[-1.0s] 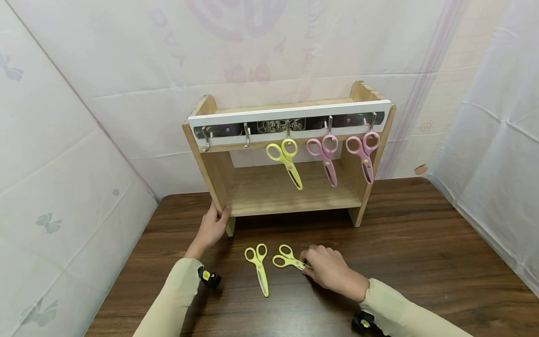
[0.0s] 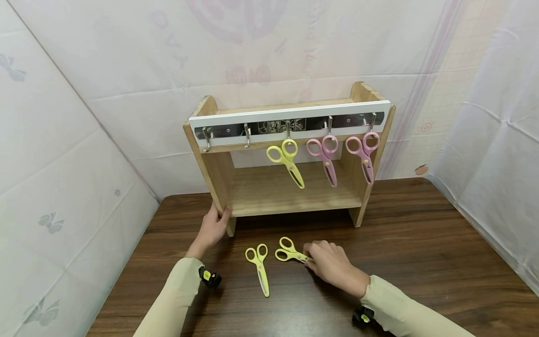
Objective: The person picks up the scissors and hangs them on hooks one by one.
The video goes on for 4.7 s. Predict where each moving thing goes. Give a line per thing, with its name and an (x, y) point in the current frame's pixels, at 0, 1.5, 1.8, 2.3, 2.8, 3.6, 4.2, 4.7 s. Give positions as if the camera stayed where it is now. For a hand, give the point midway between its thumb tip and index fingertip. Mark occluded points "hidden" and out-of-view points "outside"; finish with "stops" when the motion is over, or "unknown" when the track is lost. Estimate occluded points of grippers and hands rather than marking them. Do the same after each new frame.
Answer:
yellow scissors: (295, 254) (286, 227) (282, 211) (275, 192) (264, 179) (258, 167) stops
right hand: (301, 264) (294, 234) (290, 219) (281, 200) (268, 189) (261, 181) (259, 183) (258, 186)

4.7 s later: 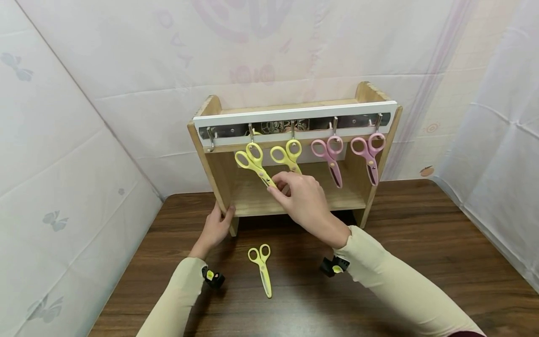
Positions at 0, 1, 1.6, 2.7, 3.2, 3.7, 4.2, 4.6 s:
right hand: (262, 187) (260, 189) (259, 189) (258, 233) (252, 259) (249, 270) (251, 276) (252, 277)

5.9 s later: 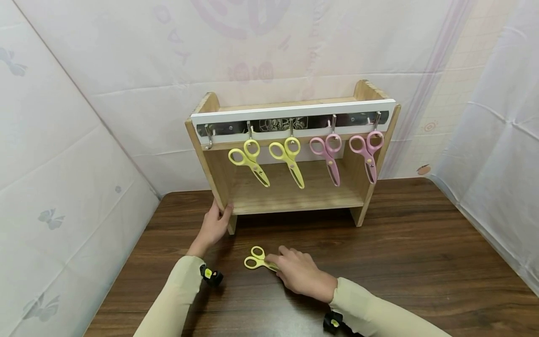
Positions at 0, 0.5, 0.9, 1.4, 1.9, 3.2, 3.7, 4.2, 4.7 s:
yellow scissors: (264, 263) (267, 263) (269, 258) (271, 258) (271, 258) (261, 223) (246, 210) (233, 194) (224, 176)
right hand: (264, 268) (269, 267) (275, 264) (277, 262) (277, 262) (269, 225) (255, 212) (242, 200) (229, 187)

